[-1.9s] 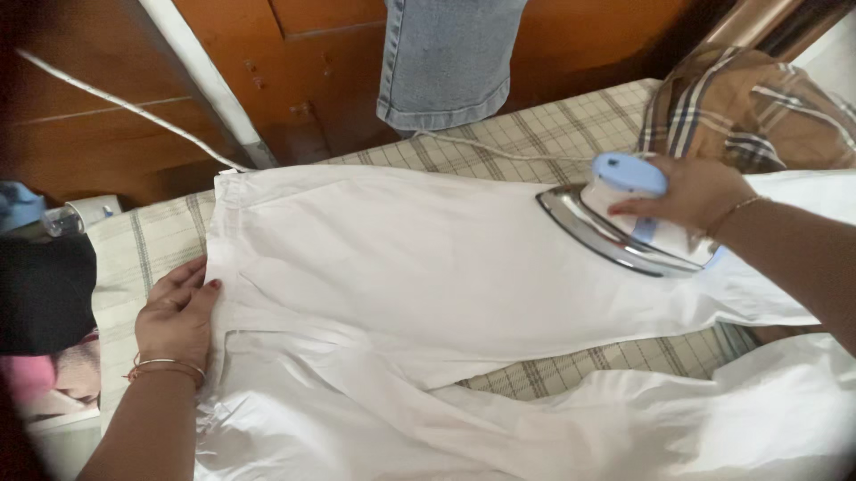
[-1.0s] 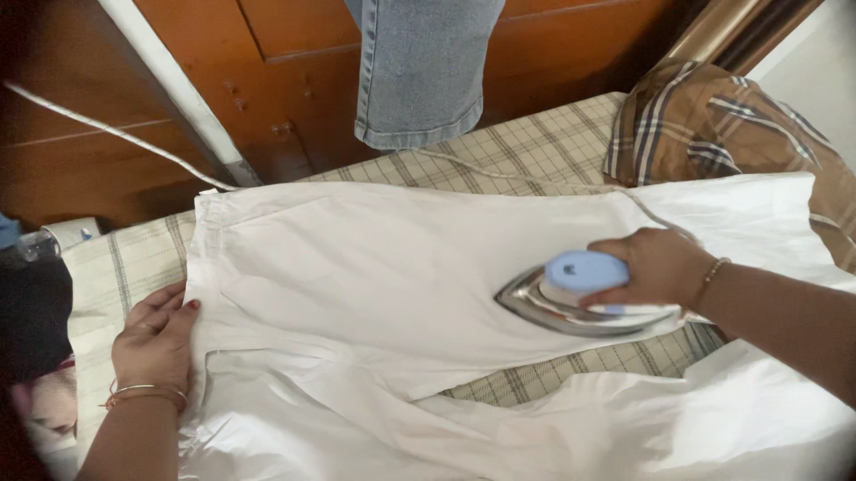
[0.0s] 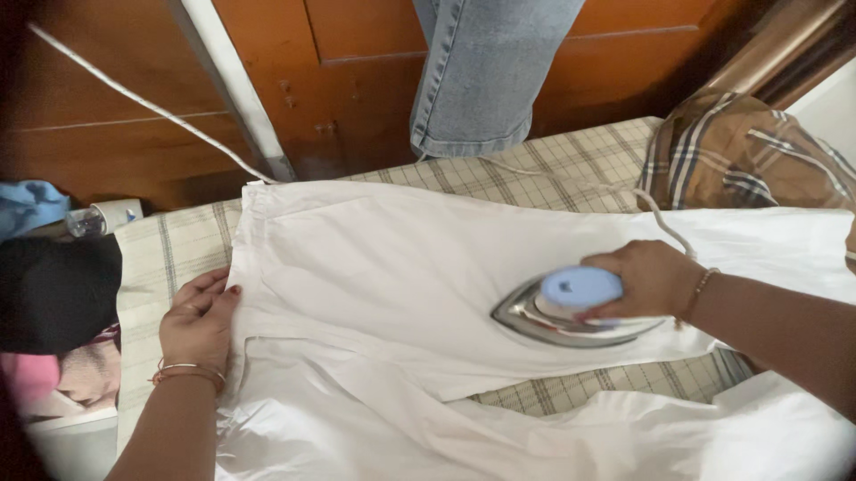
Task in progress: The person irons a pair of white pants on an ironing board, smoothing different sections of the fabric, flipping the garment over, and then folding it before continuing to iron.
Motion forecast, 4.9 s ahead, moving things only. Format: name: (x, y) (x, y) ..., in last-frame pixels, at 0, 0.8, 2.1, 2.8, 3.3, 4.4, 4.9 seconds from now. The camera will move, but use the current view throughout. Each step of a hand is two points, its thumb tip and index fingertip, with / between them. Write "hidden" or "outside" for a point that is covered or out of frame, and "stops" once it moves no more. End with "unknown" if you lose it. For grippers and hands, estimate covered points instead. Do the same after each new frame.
blue and white iron: (579, 307) (563, 331) (631, 263) (691, 303) (749, 273) (769, 325) (779, 330)
left hand: (236, 287)/(236, 275) (252, 284)/(227, 277) (495, 438)/(407, 330) (495, 434)/(408, 325) (505, 434)/(415, 325) stops
right hand: (582, 325)/(577, 274) (562, 352)/(559, 302) (619, 267)/(625, 230) (683, 316)/(681, 275) (743, 288)/(747, 239) (780, 340)/(758, 292) (790, 349)/(774, 303)

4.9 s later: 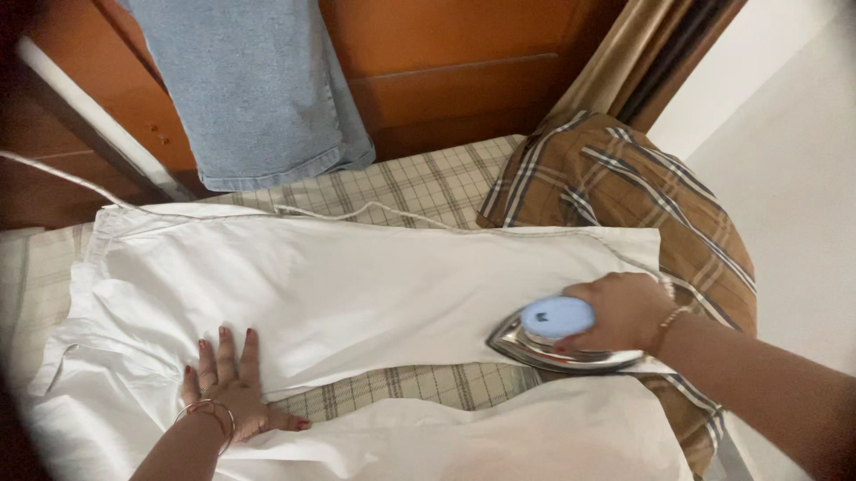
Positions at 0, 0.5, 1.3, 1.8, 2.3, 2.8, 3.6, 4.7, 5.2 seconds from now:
blue and white iron: (564, 337) (625, 345) (606, 310) (598, 272) (596, 269) (580, 328) (568, 315) (582, 322) (570, 322)
left hand: (309, 430)/(253, 331) (444, 349)/(376, 279) (443, 373)/(385, 273) (445, 376)/(385, 273) (443, 369)/(387, 272) (445, 371)/(388, 274) (446, 372)/(390, 275) (445, 371)/(389, 275) (438, 396)/(407, 318)
right hand: (561, 354)/(572, 312) (610, 366)/(613, 324) (573, 321)/(603, 290) (566, 272)/(597, 243) (571, 265)/(610, 245) (569, 343)/(583, 303) (547, 331)/(565, 280) (560, 343)/(580, 309) (548, 323)/(561, 285)

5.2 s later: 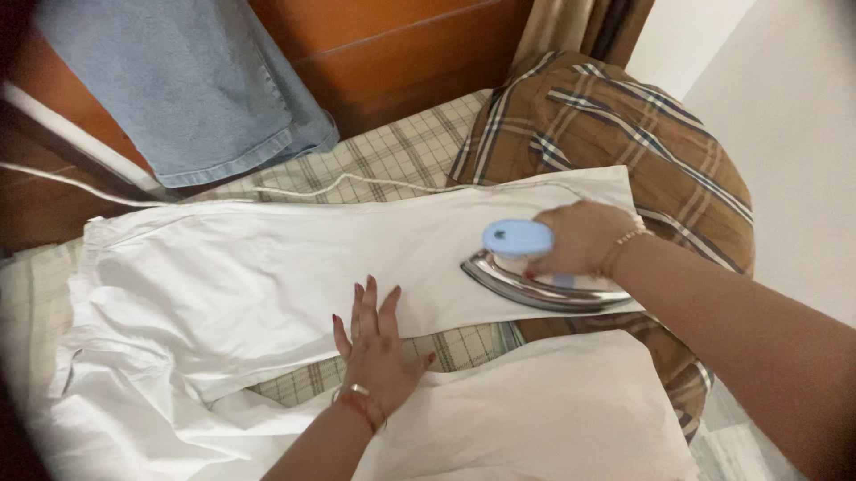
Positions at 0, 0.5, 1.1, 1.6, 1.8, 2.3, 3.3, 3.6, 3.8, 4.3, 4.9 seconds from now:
blue and white iron: (539, 267) (537, 251) (518, 254) (508, 175) (509, 170) stops
left hand: (432, 358)/(393, 288) (311, 458)/(272, 416) (402, 296)/(387, 262) (403, 260)/(384, 227) (366, 287)/(348, 261) (334, 330)/(325, 310) (372, 374)/(368, 354) (377, 321)/(374, 305) (416, 352)/(410, 332) (381, 336)/(385, 306) (384, 313)/(381, 308)
right hand: (527, 275)/(541, 237) (511, 251)/(538, 219) (492, 231)/(515, 226) (547, 125)/(523, 143) (543, 145)/(526, 161) (477, 277)/(494, 250) (619, 312)/(649, 325) (695, 303)/(696, 298) (664, 297)/(667, 313) (687, 279)/(679, 276) (684, 280)/(683, 284)

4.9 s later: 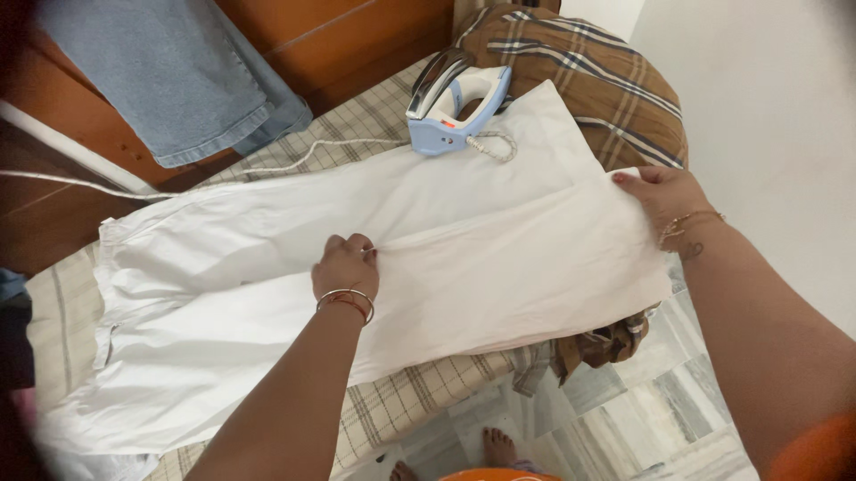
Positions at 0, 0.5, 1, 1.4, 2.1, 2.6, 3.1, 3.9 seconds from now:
white pants: (361, 274) (356, 275) (355, 278) (360, 270) (360, 270) (337, 276) (341, 282) (335, 291)
left hand: (371, 252)/(368, 251) (374, 254)/(374, 255) (444, 331)/(425, 285) (410, 331)/(399, 288) (209, 338)/(219, 324) (166, 376)/(149, 383) (159, 408)/(150, 380) (233, 381)/(223, 352)
right hand: (613, 173)/(617, 182) (626, 226)/(656, 220) (546, 268)/(561, 224) (456, 295)/(464, 245) (260, 436)/(236, 381) (247, 424)/(250, 412) (245, 441)/(265, 423) (290, 424)/(301, 411)

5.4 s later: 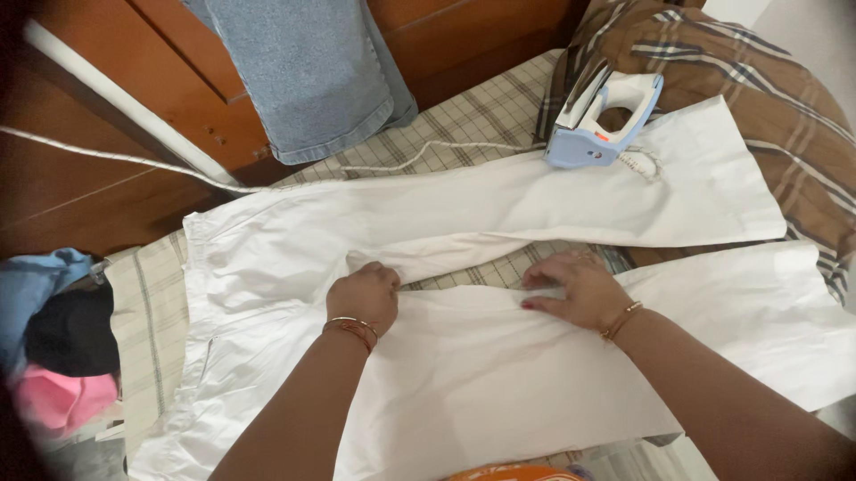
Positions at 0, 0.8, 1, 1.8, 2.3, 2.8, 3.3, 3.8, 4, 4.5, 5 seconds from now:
blue and white iron: (602, 119) (602, 119) (602, 119) (602, 119) (596, 113) (583, 83) (552, 389) (502, 359) (498, 326) (500, 385) (487, 407)
white pants: (461, 307) (460, 306) (464, 297) (454, 277) stops
left hand: (389, 290)/(393, 288) (384, 290)/(378, 283) (378, 279)/(374, 279) (481, 341)/(443, 282) (548, 257)/(515, 230) (436, 219)/(422, 208) (394, 278)/(389, 279) (396, 316)/(396, 294) (410, 376)/(393, 305) (388, 408)/(392, 309) (396, 415)/(392, 305)
right hand: (530, 304)/(533, 282) (769, 250)/(817, 259) (786, 238)/(804, 251) (690, 274)/(723, 236) (641, 96)/(626, 117) (587, 70)/(610, 56) (543, 402)/(549, 344) (489, 340)/(539, 323) (473, 296)/(520, 272) (480, 337)/(525, 342) (469, 361)/(514, 365)

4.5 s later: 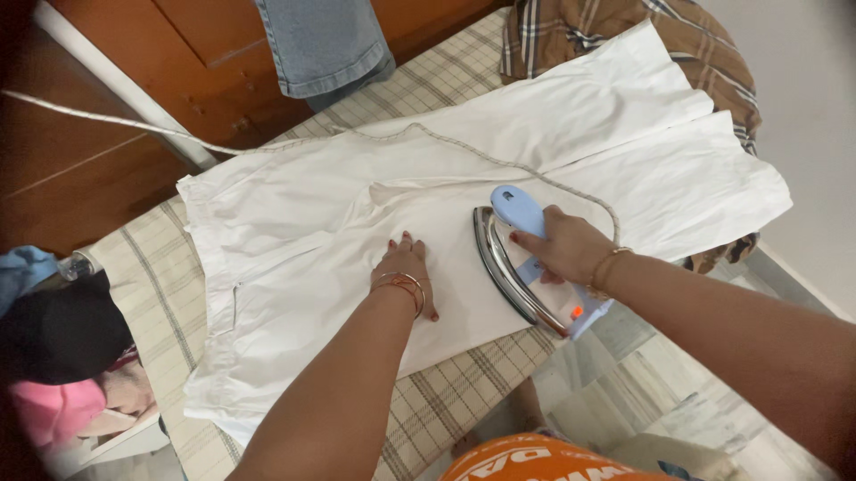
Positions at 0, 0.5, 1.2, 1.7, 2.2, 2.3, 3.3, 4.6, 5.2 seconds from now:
blue and white iron: (538, 265) (531, 283) (498, 266) (461, 241) (483, 299) (464, 269) (437, 257) (385, 303) (341, 307)
white pants: (448, 207) (448, 207) (448, 207) (448, 207) (448, 207) (448, 207) (448, 207) (465, 201) (460, 203)
left hand: (433, 324)/(418, 244) (442, 328)/(419, 239) (444, 327)/(420, 240) (446, 316)/(404, 253) (400, 369)/(372, 258) (398, 369)/(368, 256) (388, 371)/(356, 263) (256, 263)/(235, 272) (250, 264)/(250, 275)
right hand: (512, 235)/(546, 239) (506, 257)/(541, 258) (471, 240)/(502, 238) (433, 209)/(461, 213) (457, 273)/(489, 276) (442, 235)/(473, 244) (411, 221)/(444, 229) (354, 273)/(398, 275) (308, 291)/(357, 281)

